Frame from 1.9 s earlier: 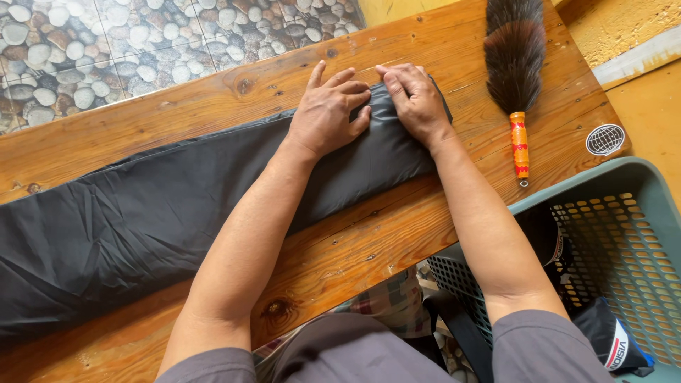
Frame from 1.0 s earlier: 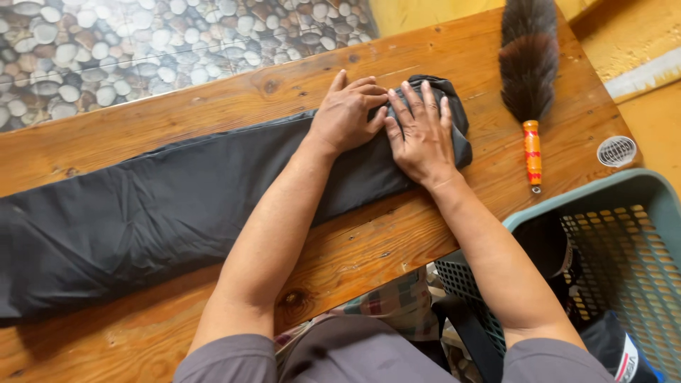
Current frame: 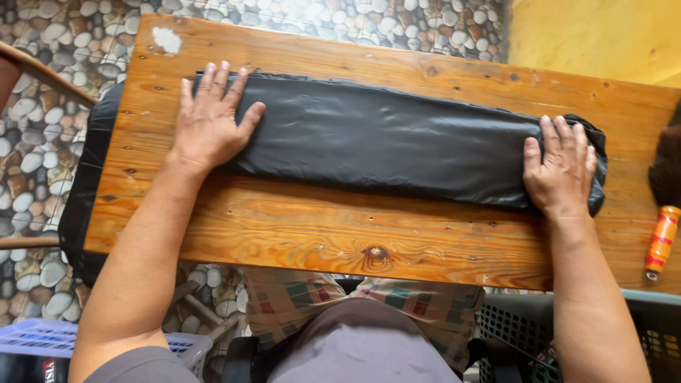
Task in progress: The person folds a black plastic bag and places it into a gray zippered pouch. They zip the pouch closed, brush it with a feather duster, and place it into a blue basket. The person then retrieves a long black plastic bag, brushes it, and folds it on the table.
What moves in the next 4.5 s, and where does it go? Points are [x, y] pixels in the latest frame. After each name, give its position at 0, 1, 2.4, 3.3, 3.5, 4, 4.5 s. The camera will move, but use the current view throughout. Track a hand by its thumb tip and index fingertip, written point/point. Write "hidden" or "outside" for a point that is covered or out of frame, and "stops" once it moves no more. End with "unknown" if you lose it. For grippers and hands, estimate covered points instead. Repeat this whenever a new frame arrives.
long black plastic bag: [394, 138] [399, 152] [405, 150] [432, 156] [442, 162] [448, 157] [444, 155]
left hand: [263, 108]/[245, 72] [264, 119]/[258, 90] [262, 157]/[223, 137] [277, 178]/[265, 126] [283, 180]/[295, 136] [303, 197]/[330, 164] [313, 203]/[340, 172]
right hand: [530, 145]/[545, 121] [286, 147]/[288, 111] [271, 144]/[276, 109] [297, 112]/[286, 105] [329, 53]/[317, 71] [326, 94]/[325, 79] [335, 90]/[324, 65]

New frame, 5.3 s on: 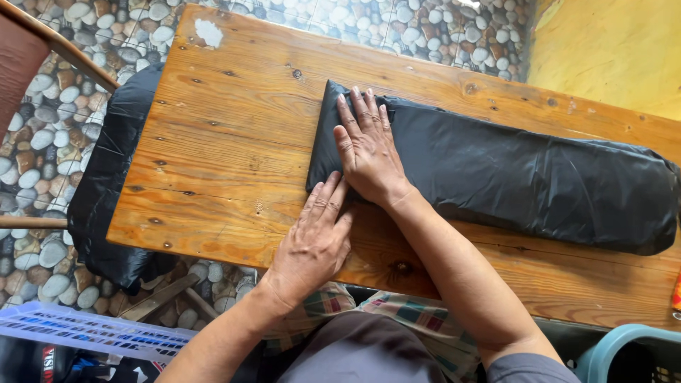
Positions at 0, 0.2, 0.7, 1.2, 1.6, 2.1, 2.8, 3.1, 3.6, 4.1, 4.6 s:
long black plastic bag: [487, 170] [488, 170] [490, 170] [500, 173] [507, 174] [511, 176] [524, 179] [518, 180] [532, 183] stops
left hand: [345, 232]/[356, 204] [338, 213]/[343, 189] [367, 144]/[351, 98] [346, 139]/[316, 110] [344, 166]/[316, 144] [375, 172]/[341, 147] [361, 176]/[338, 146] [359, 172]/[333, 142] [386, 182]/[381, 139] [393, 193]/[404, 142] [387, 192]/[394, 141]
right hand: [335, 131]/[338, 98] [334, 135]/[338, 101] [332, 145]/[335, 106] [336, 138]/[343, 99] [343, 133]/[348, 94] [356, 121]/[354, 85] [378, 107]/[375, 78] [399, 133]/[408, 103] [394, 148]/[397, 114] [387, 153]/[394, 122] [396, 142]/[411, 109]

